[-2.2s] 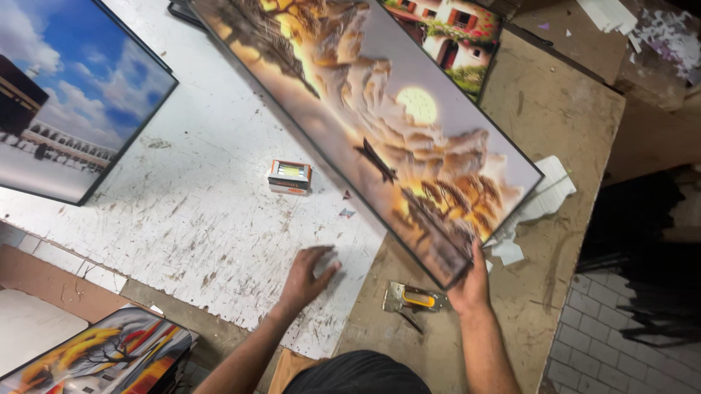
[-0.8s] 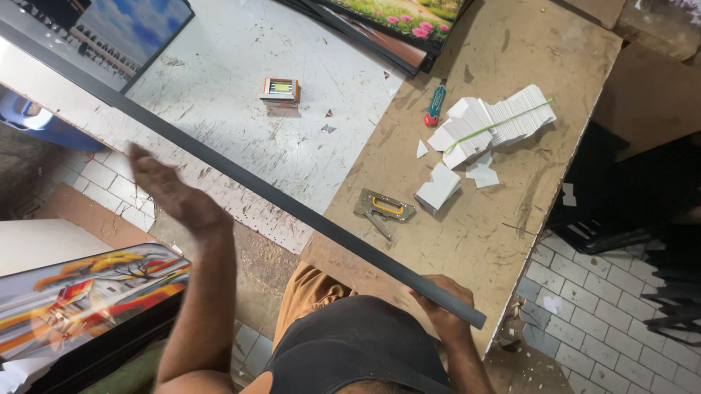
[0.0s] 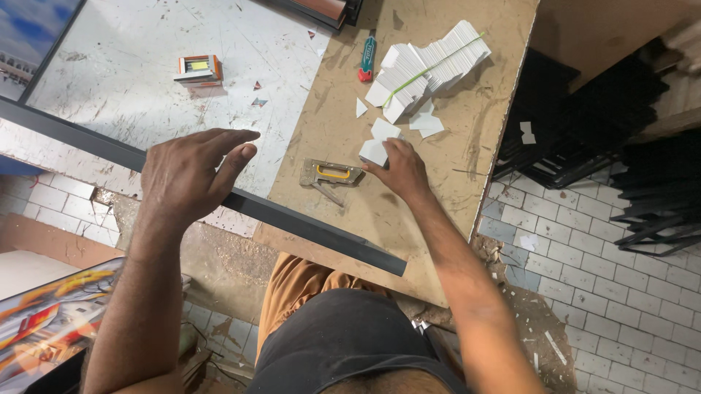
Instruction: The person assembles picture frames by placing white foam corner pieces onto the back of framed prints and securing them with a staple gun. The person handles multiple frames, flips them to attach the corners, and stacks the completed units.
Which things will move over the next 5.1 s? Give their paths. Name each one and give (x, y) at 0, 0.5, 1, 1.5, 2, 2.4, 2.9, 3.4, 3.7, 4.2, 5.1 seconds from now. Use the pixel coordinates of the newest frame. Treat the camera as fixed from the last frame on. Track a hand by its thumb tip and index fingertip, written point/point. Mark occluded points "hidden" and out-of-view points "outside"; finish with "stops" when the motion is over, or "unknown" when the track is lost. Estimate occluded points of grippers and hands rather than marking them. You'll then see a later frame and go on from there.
framed golden mountain print: (137, 164) (159, 172) (266, 172) (324, 179) (320, 178) (309, 170) (270, 174) (239, 190) (244, 197) (243, 202) (215, 198)
metal and yellow staple gun: (331, 174) (331, 174) (331, 174) (331, 174) (331, 174) (331, 174) (331, 174) (341, 215) (396, 262) (392, 276) (360, 190)
white corner piece: (379, 142) (401, 146) (463, 249) (439, 228) (427, 218) (424, 244) (415, 254) (386, 266) (379, 268) stops
left hand: (253, 148)/(251, 143) (280, 181)/(275, 165) (413, 245)/(427, 218) (428, 231)/(443, 208) (417, 227)/(433, 218) (417, 257)/(429, 230) (390, 268)/(408, 253) (373, 286)/(377, 267) (367, 289)/(373, 270) (365, 291)/(370, 274) (371, 291)/(376, 261)
right hand: (368, 170)/(383, 153) (418, 155)/(419, 152) (459, 272)/(472, 260) (428, 236)/(442, 230) (426, 237)/(441, 228) (419, 234)/(411, 244) (336, 206)/(342, 192) (349, 216)/(354, 217) (419, 248)/(399, 252) (420, 267)/(402, 256) (367, 171)/(377, 159)

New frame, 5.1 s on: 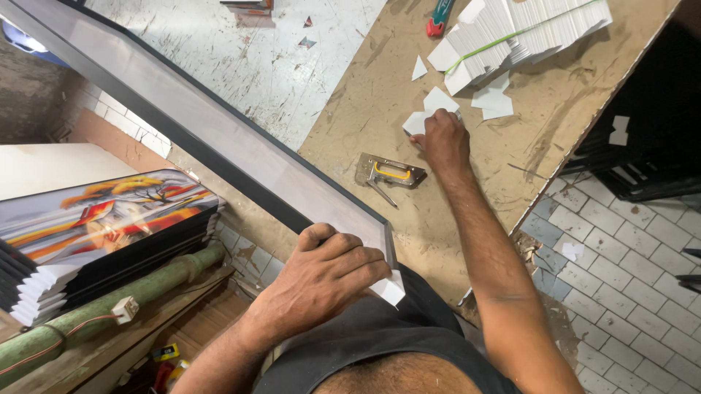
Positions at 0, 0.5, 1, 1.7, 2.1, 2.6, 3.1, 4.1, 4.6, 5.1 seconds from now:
framed golden mountain print: (219, 148) (189, 109) (246, 139) (155, 119) (145, 106) (129, 99) (141, 125) (149, 157) (158, 146) (161, 153)
metal and yellow staple gun: (389, 172) (389, 172) (389, 172) (389, 172) (389, 172) (389, 172) (389, 172) (339, 155) (242, 214) (357, 124)
white corner piece: (389, 289) (402, 258) hidden hidden (53, 93) hidden hidden hidden hidden hidden
white corner piece: (432, 112) (523, 120) (456, 167) (302, 119) (224, 131) (211, 115) (216, 176) (177, 219) (179, 219) (186, 217)
left hand: (374, 296)/(389, 267) (265, 163)/(266, 131) (260, 136)/(260, 130) (160, 129)/(151, 97) (169, 129)/(133, 80) (143, 122)/(126, 95) (142, 160)/(136, 122) (118, 193)/(142, 190) (121, 191)/(148, 186) (128, 193)/(151, 188)
right hand: (412, 138)/(428, 127) (522, 146)/(523, 144) (428, 195)/(450, 200) (200, 105)/(220, 119) (151, 110)/(139, 97) (143, 113)/(134, 93) (180, 142)/(188, 158) (304, 154)/(317, 159) (168, 191)/(199, 205) (314, 134)/(328, 123)

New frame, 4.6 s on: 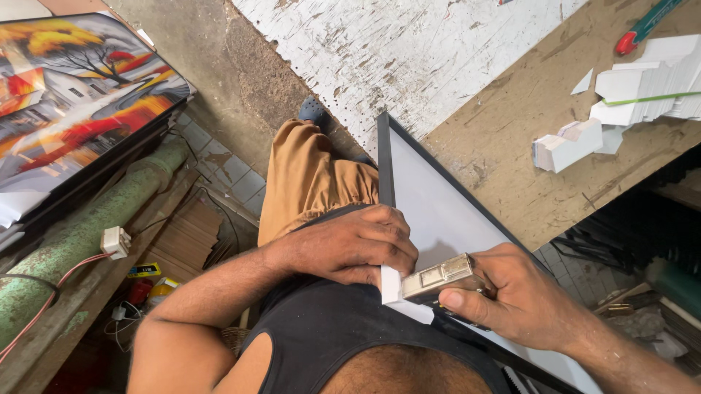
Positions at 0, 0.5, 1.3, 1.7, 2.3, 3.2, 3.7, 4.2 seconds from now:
framed golden mountain print: (466, 246) (476, 263) (617, 297) outside (554, 160) outside outside outside
metal and yellow staple gun: (441, 280) (488, 144) (532, 163) stops
white corner piece: (401, 298) (404, 293) (536, 160) hidden hidden hidden hidden hidden
white corner piece: (570, 146) (570, 146) (570, 146) (570, 146) (570, 146) (571, 141) (607, 265) (596, 295)
left hand: (386, 289)/(407, 276) (385, 287)/(406, 276) (446, 161)/(439, 139) outside (655, 214)/(697, 186) (627, 367)/(659, 359) (655, 355)/(683, 346) (656, 354)/outside
right hand: (447, 296)/(461, 306) (482, 168)/(500, 162) (632, 321)/(656, 318) outside (488, 244)/(491, 229) (576, 171)/(576, 169) (638, 315)/(635, 307) (601, 316)/(613, 318)

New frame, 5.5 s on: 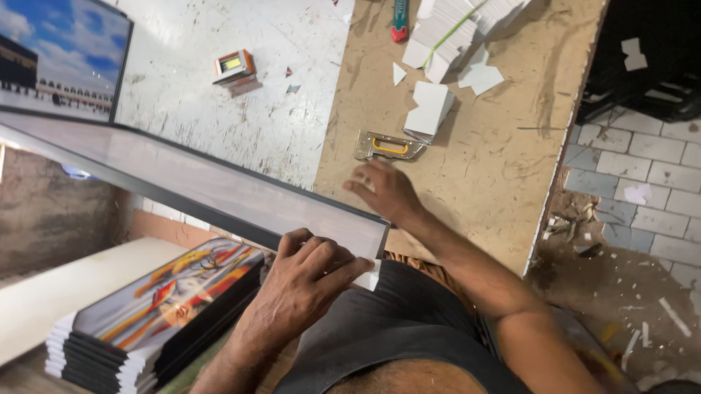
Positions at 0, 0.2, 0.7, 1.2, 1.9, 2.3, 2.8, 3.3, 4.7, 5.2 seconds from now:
framed golden mountain print: (203, 186) (179, 198) (190, 206) (199, 210) (174, 199) (130, 200) (196, 174) (192, 207) (136, 184) (152, 196)
metal and yellow staple gun: (389, 147) (372, 145) (360, 224) (370, 270) (367, 165) stops
white corner piece: (367, 276) (343, 278) (317, 284) (318, 291) (319, 285) (312, 274) (324, 241) hidden hidden hidden
white corner piece: (428, 108) (428, 108) (428, 108) (428, 108) (428, 108) (419, 106) (576, 167) (364, 127) (219, 162) (252, 201)
left hand: (353, 283)/(369, 262) (339, 292)/(352, 273) (326, 299)/(331, 277) (330, 302)/(334, 282) (326, 305)/(330, 275) (324, 286)/(324, 247) (139, 146)/(117, 132) (169, 186)/(162, 175) (146, 188)/(132, 168) (159, 208)/(152, 176)
right hand: (351, 188)/(363, 174) (359, 176)/(373, 148) (361, 238)/(366, 232) (380, 283)/(385, 254) (382, 159)/(392, 138) (422, 112)/(418, 109) (486, 202)/(500, 185) (283, 165)/(292, 159) (144, 181)/(127, 169) (196, 181)/(202, 192)

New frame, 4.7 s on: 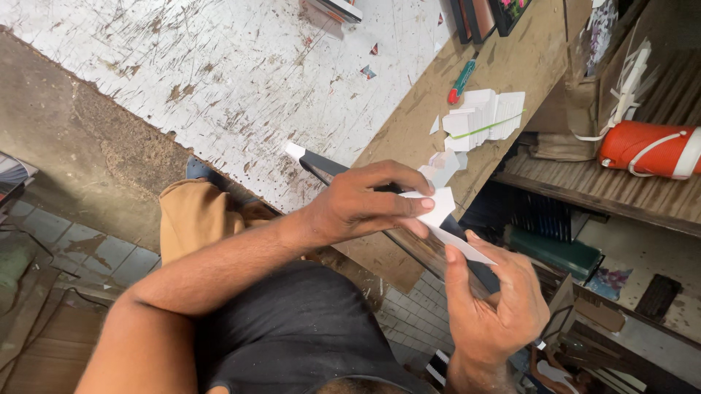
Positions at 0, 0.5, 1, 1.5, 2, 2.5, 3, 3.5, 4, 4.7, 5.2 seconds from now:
framed golden mountain print: (427, 239) (422, 254) (421, 275) (423, 310) (407, 282) (409, 290) (503, 302) (466, 338) outside (413, 381) (397, 381)
metal and yellow staple gun: (404, 203) (404, 203) (388, 192) (386, 226) (367, 299) (371, 172) (402, 184) stops
white corner piece: (295, 151) (300, 150) (312, 150) (329, 165) (321, 164) (316, 161) (369, 176) hidden hidden hidden hidden
white corner piece: hidden hidden hidden hidden hidden hidden (603, 378) outside outside hidden hidden
white corner piece: (440, 216) (419, 253) (367, 324) (371, 343) (363, 343) (358, 334) (461, 291) outside outside (455, 384) outside
left hand: (417, 239)/(432, 210) (389, 258)/(423, 221) (328, 314)/(348, 295) (328, 332)/(346, 314) (326, 331)/(343, 307) (320, 322)/(335, 304) (369, 285)/(379, 243) (355, 204)/(360, 174) (491, 348)/(511, 347) (414, 372)/(433, 370) (378, 266)/(390, 252)
right hand: (448, 247)/(478, 244) (410, 222)/(399, 232) (389, 203)/(396, 190) (392, 242)/(387, 240) (371, 320)/(385, 324) (373, 193)/(381, 188) (445, 296)/(430, 276) (470, 371)/(479, 374) outside outside (377, 380)/(374, 384)

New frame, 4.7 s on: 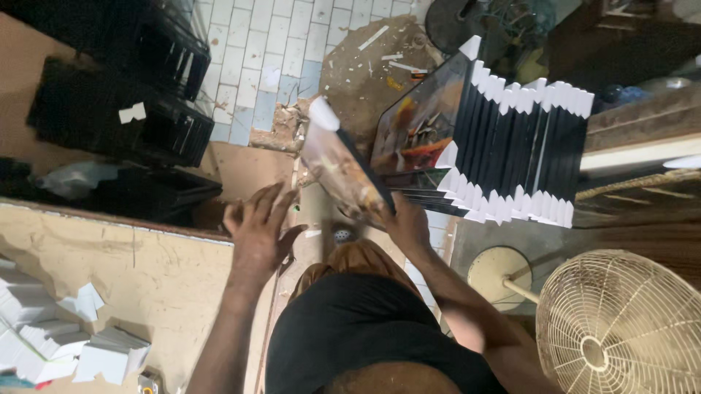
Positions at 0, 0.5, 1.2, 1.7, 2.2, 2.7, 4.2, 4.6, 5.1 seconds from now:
framed golden mountain print: (345, 175) (396, 119) (390, 130) (354, 174) hidden hidden hidden hidden hidden
white corner piece: (323, 113) (438, 63) (443, 79) hidden hidden hidden hidden hidden hidden
left hand: (301, 230)/(294, 195) (180, 318)/(153, 314) (133, 353)/(104, 355) outside outside outside outside outside outside
right hand: (381, 204)/(388, 198) (406, 135)/(414, 134) (405, 134)/(428, 134) (283, 172)/(288, 166) outside outside (2, 326)/(68, 269) outside outside

